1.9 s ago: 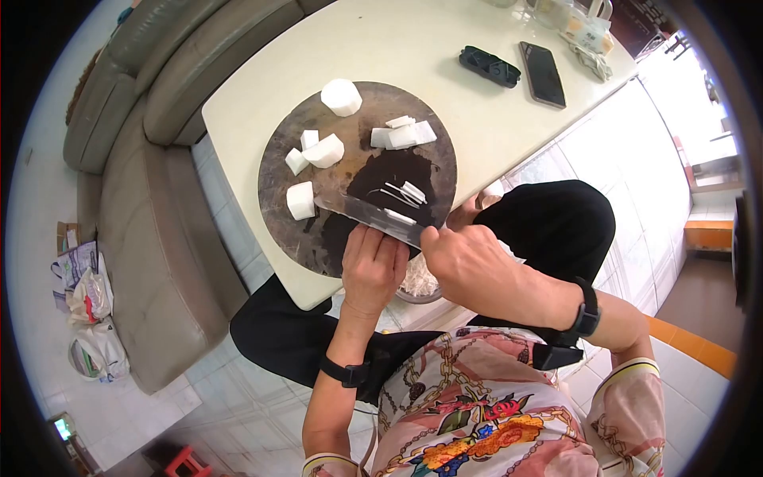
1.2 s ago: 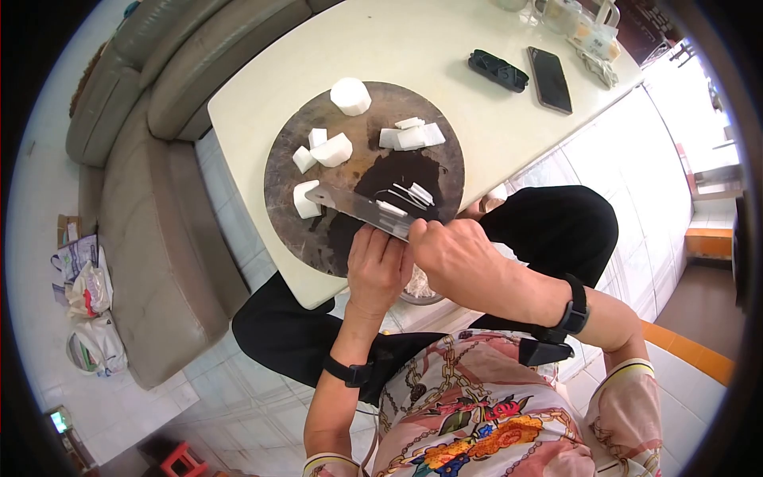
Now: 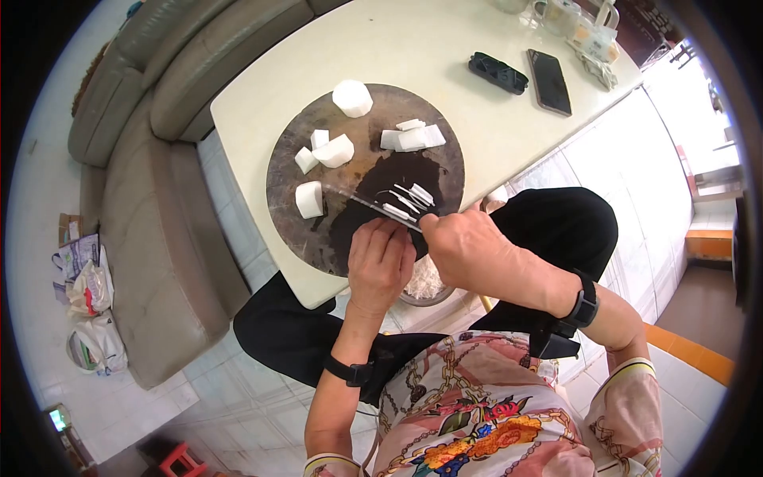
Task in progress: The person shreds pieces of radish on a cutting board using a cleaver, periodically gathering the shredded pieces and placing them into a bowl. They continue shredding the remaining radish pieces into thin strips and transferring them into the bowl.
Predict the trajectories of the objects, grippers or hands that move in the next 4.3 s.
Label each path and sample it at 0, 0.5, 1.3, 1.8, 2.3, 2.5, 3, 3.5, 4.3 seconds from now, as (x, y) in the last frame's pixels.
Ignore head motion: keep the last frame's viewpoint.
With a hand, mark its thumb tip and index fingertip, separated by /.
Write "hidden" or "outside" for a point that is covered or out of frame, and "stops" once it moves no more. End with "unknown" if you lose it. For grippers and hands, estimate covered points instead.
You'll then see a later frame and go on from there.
steel cleaver with black handle: (379, 209) (387, 221) (382, 215) (399, 218) (389, 194) (387, 218) (391, 232) (385, 231) (369, 222)
right hand: (445, 249)/(443, 242) (453, 258)/(450, 251) (449, 250)/(448, 245) (461, 256)/(462, 249) (448, 236)/(453, 232) (452, 256)/(456, 249) (457, 269)/(453, 259) (456, 273)/(450, 261) (439, 263)/(435, 254)

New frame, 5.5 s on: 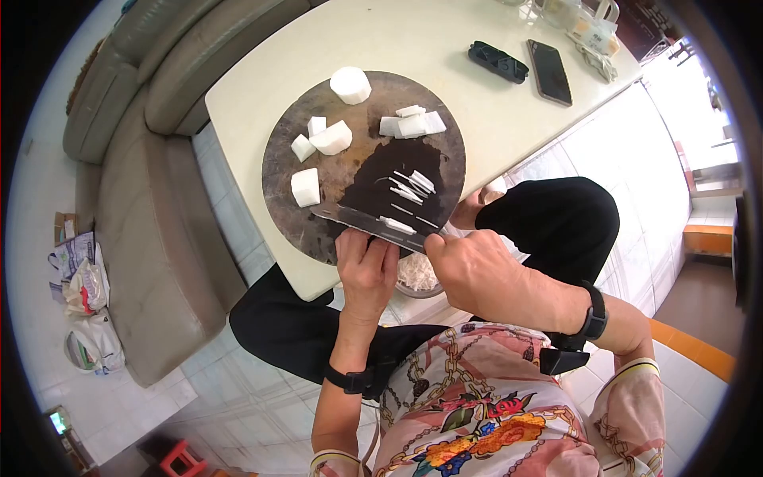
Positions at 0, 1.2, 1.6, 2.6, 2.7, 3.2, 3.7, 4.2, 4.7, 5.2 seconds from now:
steel cleaver with black handle: (377, 228) (374, 227) (377, 228) (376, 231) (377, 232) (374, 231) (371, 224) (376, 221) (371, 230) (360, 229)
left hand: (388, 242)/(390, 229) (387, 245)/(388, 236) (386, 244)/(385, 236) (388, 249)/(388, 240) (387, 249)/(387, 240) (392, 249)/(388, 240) (393, 250)/(389, 237) (389, 249)/(390, 235) (385, 258)/(384, 247) (387, 261)/(385, 251)
right hand: (453, 267)/(444, 256) (448, 266)/(443, 256) (452, 268)/(445, 255) (449, 269)/(445, 258) (451, 271)/(446, 261) (452, 267)/(447, 257) (436, 257)/(434, 250) (443, 255)/(447, 249) (442, 268)/(441, 255) (438, 268)/(430, 257)

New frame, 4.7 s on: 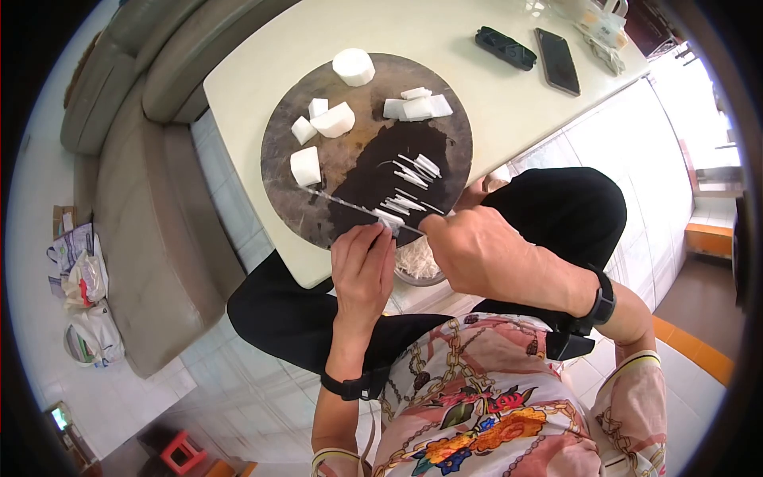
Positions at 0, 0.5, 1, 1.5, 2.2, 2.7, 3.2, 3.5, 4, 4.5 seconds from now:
steel cleaver with black handle: (374, 215) (362, 214) (363, 215) (363, 225) (393, 161) (458, 160) (451, 190) (423, 251) (444, 265) (449, 250)
bunch of thin white radish strips: (408, 190) (408, 190) (408, 190) (408, 190) (408, 190) (408, 190) (397, 191) (381, 261) (416, 277) (431, 276)
left hand: (388, 244)/(387, 233) (390, 247)/(388, 237) (388, 250)/(387, 239) (388, 251)/(387, 240) (326, 197)/(345, 177) (338, 226)/(352, 209) (347, 256)/(356, 257) (349, 257)/(358, 255) (399, 268)/(390, 256) (429, 272)/(422, 258)
right hand: (448, 255)/(447, 242) (443, 256)/(436, 244) (446, 261)/(438, 248) (445, 260)/(437, 251) (444, 206)/(459, 226) (497, 213)/(503, 236) (498, 223)/(501, 238) (478, 278)/(488, 287) (491, 300)/(501, 304) (489, 291)/(496, 298)

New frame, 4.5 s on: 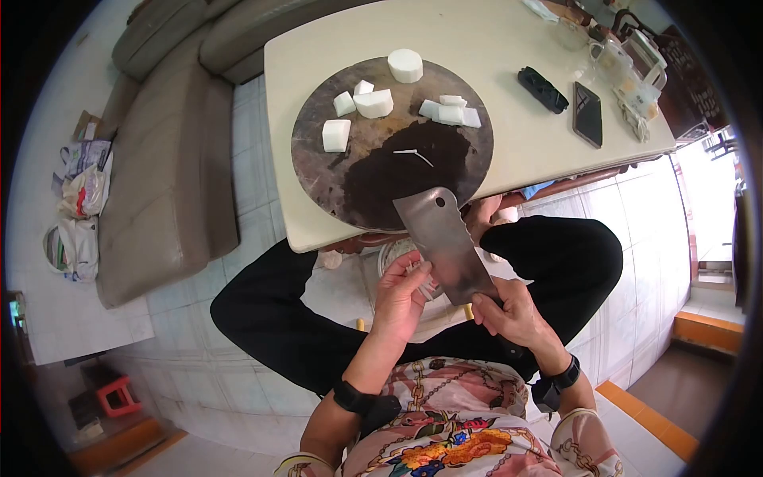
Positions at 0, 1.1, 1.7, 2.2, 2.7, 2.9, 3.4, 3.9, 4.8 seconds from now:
steel cleaver with black handle: (447, 249) (530, 217) (533, 211) (535, 207) stops
left hand: (422, 266)/(418, 252) (395, 260)/(394, 249) (427, 266)/(434, 259) (431, 168)/(434, 139) (423, 157)/(430, 153) (430, 170)/(435, 167) (440, 259)/(448, 254) (438, 175)/(448, 154) (410, 265)/(412, 260)
right hand: (477, 299)/(482, 309) (540, 275)/(534, 284) unknown

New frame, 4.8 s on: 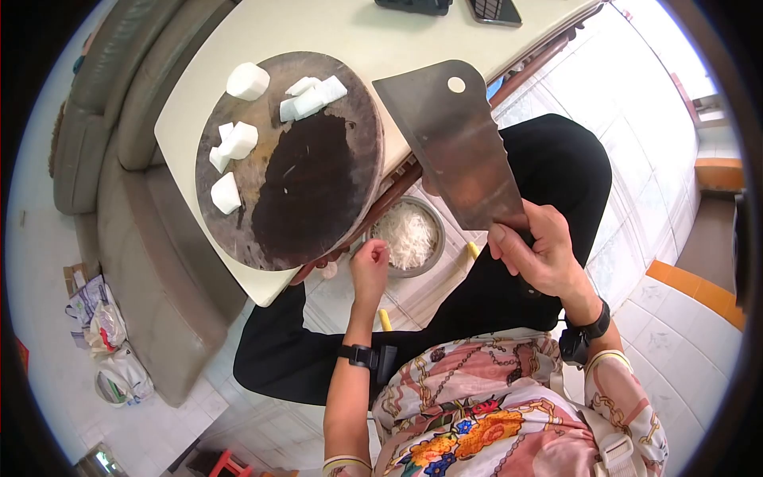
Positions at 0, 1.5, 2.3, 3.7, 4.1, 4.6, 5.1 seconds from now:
steel cleaver with black handle: (455, 149) (470, 121) (468, 122) (464, 120) (464, 122) (454, 122) (446, 125)
left hand: (385, 251)/(386, 245) (428, 255)/(421, 227) (416, 260)/(420, 244) (403, 252)/(404, 238) (412, 250)/(413, 235) (400, 249)/(401, 236) (393, 260)/(392, 245)
right hand: (499, 230)/(490, 225) (491, 194)/(480, 192) (482, 208)/(480, 197) (479, 200)/(478, 194) (477, 202)/(476, 195) (483, 202)/(483, 199) (483, 212)/(485, 190)

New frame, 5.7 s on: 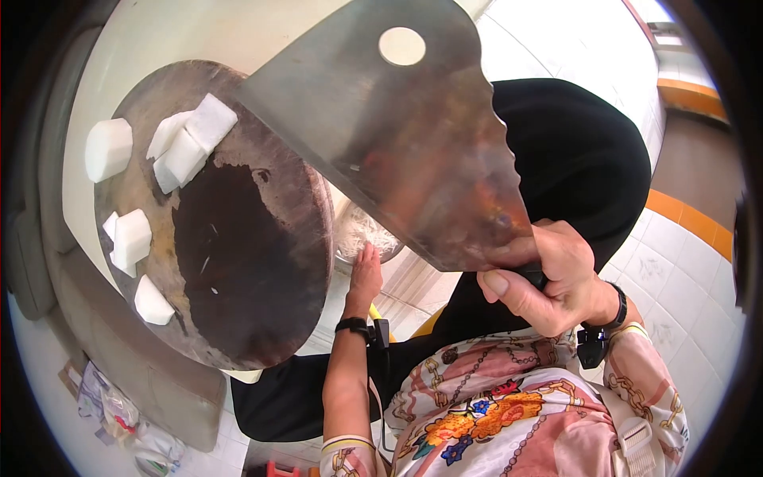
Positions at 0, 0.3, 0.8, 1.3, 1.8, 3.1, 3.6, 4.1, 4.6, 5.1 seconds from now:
steel cleaver with black handle: (411, 143) (416, 140) (451, 140) (484, 148) (472, 165) (320, 297) (310, 312) (300, 326) (290, 342) (241, 268)
stack of flat white radish slices: (190, 143) (190, 143) (190, 143) (190, 143) (190, 143) (199, 200) (193, 205) (187, 211) stops
left hand: (372, 265)/(374, 250) (362, 255)/(365, 244) (364, 245)/(360, 231) (365, 353)/(362, 332) (215, 172)/(159, 112) (242, 341)/(223, 315) unknown
right hand: (491, 285)/(486, 243) (491, 275)/(492, 267) (504, 279)/(499, 271) (518, 270)/(497, 258) (515, 272)/(503, 254) (413, 348)/(392, 319) unknown

